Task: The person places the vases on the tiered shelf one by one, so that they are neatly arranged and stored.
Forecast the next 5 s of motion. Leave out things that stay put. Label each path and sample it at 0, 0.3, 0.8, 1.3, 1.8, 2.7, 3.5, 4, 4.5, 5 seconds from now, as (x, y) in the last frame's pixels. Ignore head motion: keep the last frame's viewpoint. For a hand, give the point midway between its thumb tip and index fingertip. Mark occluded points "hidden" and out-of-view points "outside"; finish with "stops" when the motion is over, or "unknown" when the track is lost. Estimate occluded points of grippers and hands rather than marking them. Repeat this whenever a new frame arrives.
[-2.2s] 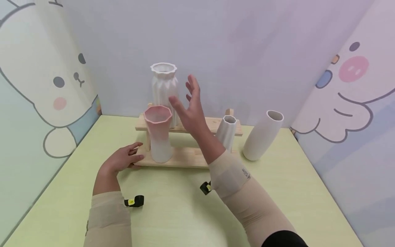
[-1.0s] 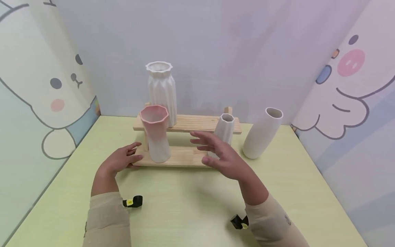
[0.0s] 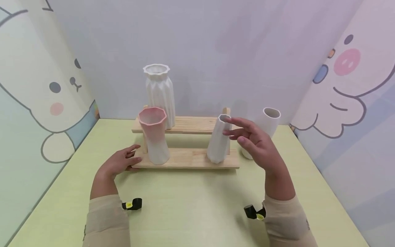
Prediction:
tall smooth white vase: (265, 127) (265, 127) (265, 127) (265, 127) (259, 133) (261, 136) (263, 137) (264, 138) (262, 139) (262, 142)
right hand: (236, 129) (254, 122) (282, 114) (281, 112) (271, 116) (273, 118) (273, 119) (275, 116) (271, 118) (272, 123)

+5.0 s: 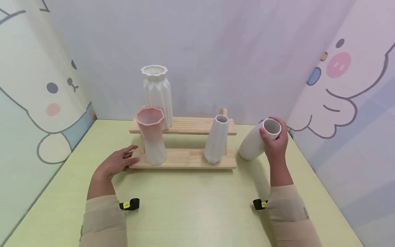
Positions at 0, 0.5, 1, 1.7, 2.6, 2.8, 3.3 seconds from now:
tall smooth white vase: (257, 140) (256, 141) (259, 140) (267, 139) (265, 138) (265, 134) (261, 115)
right hand: (268, 123) (267, 126) (275, 124) (287, 119) (280, 115) (278, 109) (274, 84)

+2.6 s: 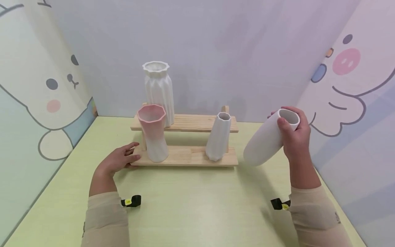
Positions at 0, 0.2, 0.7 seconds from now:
tall smooth white vase: (269, 137) (269, 133) (265, 114)
right hand: (284, 113) (282, 107) (279, 82)

